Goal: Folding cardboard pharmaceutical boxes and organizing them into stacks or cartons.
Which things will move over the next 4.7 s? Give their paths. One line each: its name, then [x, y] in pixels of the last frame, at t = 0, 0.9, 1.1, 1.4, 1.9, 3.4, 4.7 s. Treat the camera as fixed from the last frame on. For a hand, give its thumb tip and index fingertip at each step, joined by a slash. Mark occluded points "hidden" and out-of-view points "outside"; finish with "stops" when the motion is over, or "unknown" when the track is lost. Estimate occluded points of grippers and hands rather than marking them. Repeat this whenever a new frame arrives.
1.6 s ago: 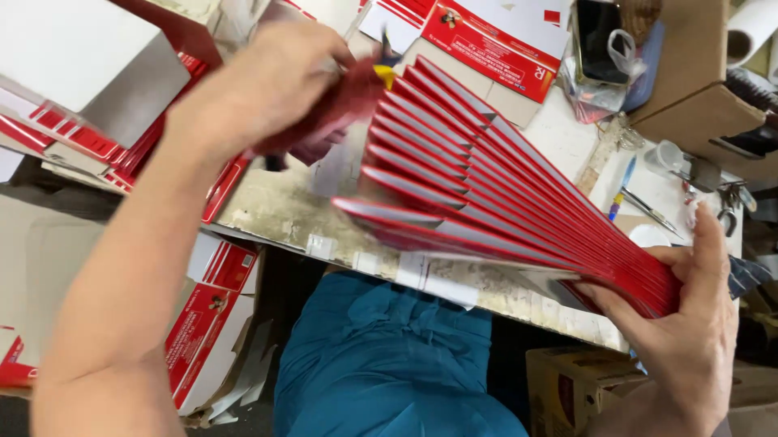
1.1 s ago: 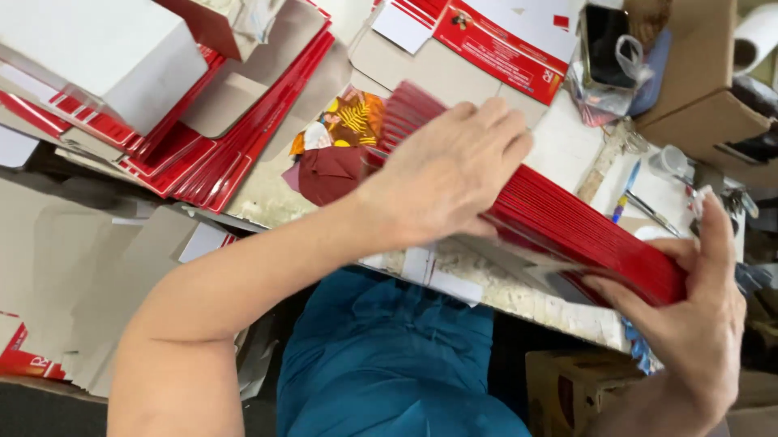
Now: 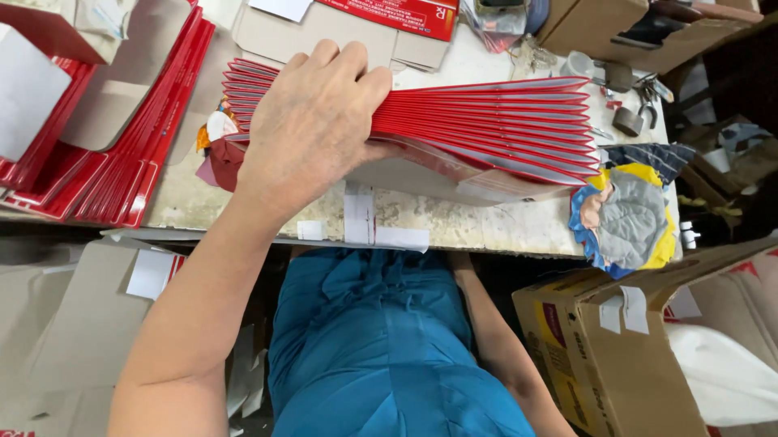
bundle of red folded cartons: [413, 127] [425, 129] [426, 127] [431, 123] [425, 122] [163, 51] outside
left hand: [389, 151]/[375, 88] [393, 148]/[373, 94] [393, 148]/[371, 92] [391, 146]/[372, 92] [383, 140]/[364, 85] [26, 35]/[44, 3] outside
right hand: [444, 231]/[443, 220] [421, 230]/[425, 214] [417, 235]/[422, 214] [421, 233]/[425, 215] [427, 230]/[427, 220] [440, 148]/[466, 71] outside

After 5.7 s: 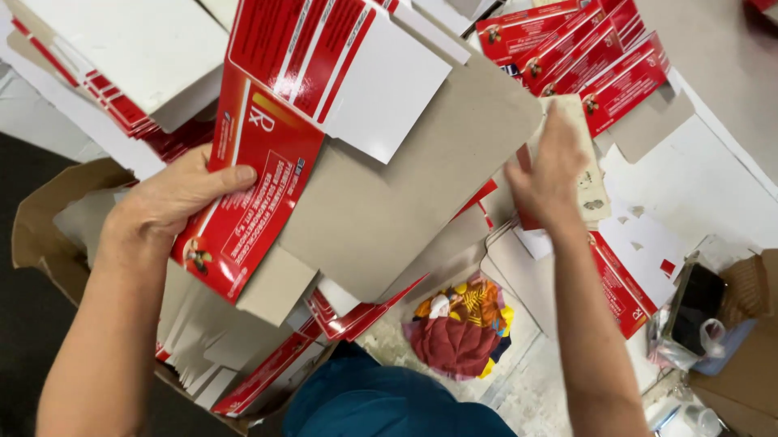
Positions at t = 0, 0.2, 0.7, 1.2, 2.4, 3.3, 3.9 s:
bundle of red folded cartons: [353, 158] [342, 146] [409, 154] [356, 212] [362, 206] [310, 245] [303, 236]
white block with red-edged side: hidden hidden hidden [628, 169] [441, 144] stops
beige doodled block with red side: [562, 164] [543, 210] [543, 210] [543, 210] [556, 177] [341, 222] [304, 202]
left hand: [249, 174]/[263, 166] [204, 168]/[225, 145] [288, 180]/[310, 155] [329, 190]/[328, 190] [274, 182]/[254, 156] [240, 196]/[237, 167] [251, 179]/[232, 155]
right hand: [503, 164]/[532, 123] [370, 249]/[362, 213] [403, 195]/[392, 167] [626, 201]/[674, 144] [534, 183]/[598, 122] [347, 240]/[402, 114] [323, 222]/[383, 122]

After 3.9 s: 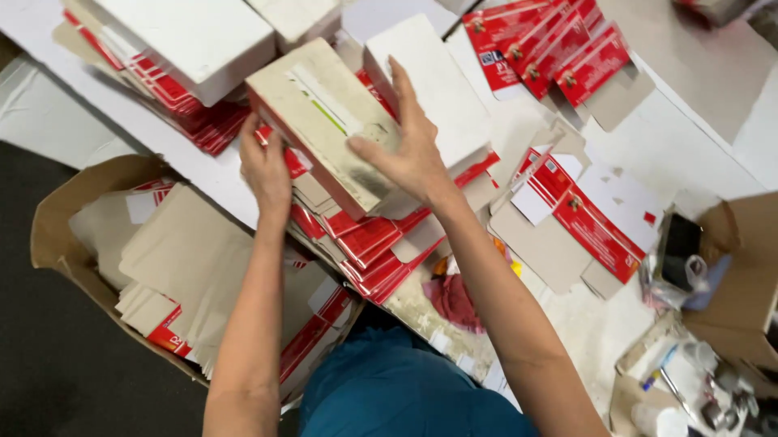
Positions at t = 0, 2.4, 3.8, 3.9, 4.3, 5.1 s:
bundle of red folded cartons: [319, 188] [439, 171] stops
navy striped and yellow floral cloth pad: hidden outside [684, 352] [666, 340] [652, 308] [593, 269]
beige doodled block with red side: [331, 127] [444, 164] stops
left hand: [272, 131]/[253, 111] [445, 194]/[451, 187] [616, 305]/[625, 321] [609, 296]/[627, 321] [621, 302]/[625, 296] [576, 236]/[575, 250]
right hand: [347, 146]/[394, 61] [609, 380]/[640, 381] [663, 380]/[744, 371] [644, 370]/[694, 351] [597, 322]/[664, 320] [597, 332]/[630, 290]

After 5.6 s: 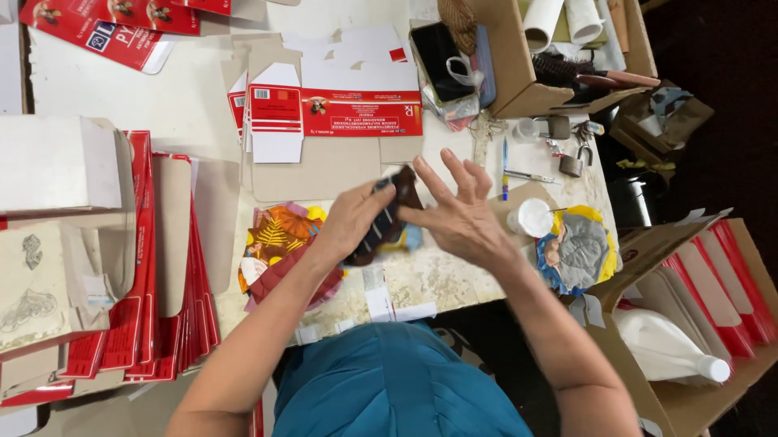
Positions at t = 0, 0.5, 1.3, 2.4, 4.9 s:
navy striped and yellow floral cloth pad: [387, 218] [393, 266] [387, 171] [388, 233] hidden
left hand: [388, 185]/[396, 199] [398, 218]/[419, 229] [373, 176]/[382, 157] [394, 193]/[399, 209] unknown
right hand: [434, 209]/[405, 219] [441, 205]/[419, 210] [395, 205]/[378, 168] [434, 195]/[407, 213] outside

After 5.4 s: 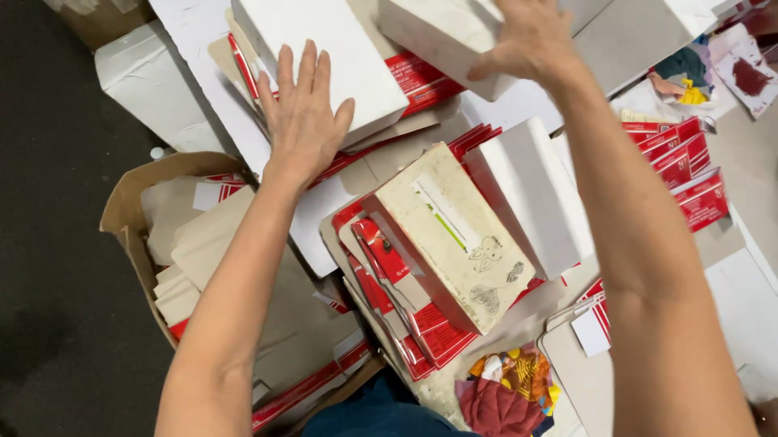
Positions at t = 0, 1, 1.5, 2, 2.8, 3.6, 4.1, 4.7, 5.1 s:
cream wrapped block: [444, 39] [535, 93] [561, 94] [561, 94] hidden hidden hidden hidden hidden
large white block with black marks: [322, 61] [322, 61] [326, 80] [413, 80] [653, 249] [607, 265] stops
stack of red Pyristat cartons: [407, 79] [407, 79] [407, 79] [331, 95] [388, 110] [596, 277] outside outside outside
left hand: [350, 104]/[321, 56] [271, 110]/[227, 61] [284, 96]/[237, 36] [306, 92]/[290, 67] [274, 71]/[266, 53] unknown
right hand: [478, 80]/outside [547, 39]/[572, 7] [311, 125]/[327, 26] [448, 36]/[423, 37] [682, 276]/[655, 248] [632, 302]/[707, 293] outside outside outside

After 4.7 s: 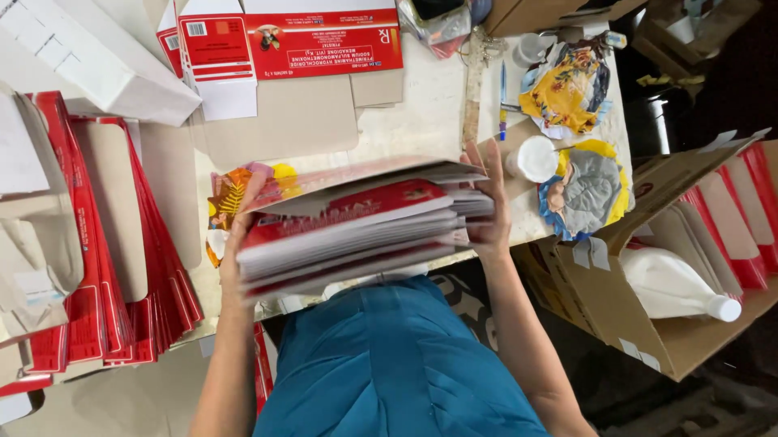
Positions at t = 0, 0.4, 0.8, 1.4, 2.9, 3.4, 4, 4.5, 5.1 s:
stack of red Pyristat cartons: [362, 228] [359, 249] [368, 218] [371, 243] [370, 285] [376, 262] [375, 257] [375, 249] [352, 234]
left hand: [231, 222]/[258, 178] [246, 224]/[250, 195] [250, 198]/[262, 167] [258, 234]/[243, 192] [292, 273]/[264, 241] [277, 299]/[273, 265] [298, 295]/[268, 262] [265, 302]/[264, 256] [213, 299]/[225, 250]
right hand: [499, 183]/[493, 143] [493, 188]/[494, 154] [485, 179]/[489, 148] [490, 187]/[503, 159] [496, 227]/[485, 201] [501, 222]/[491, 195] [509, 222]/[496, 196] [525, 231]/[500, 198] [501, 202]/[508, 165]

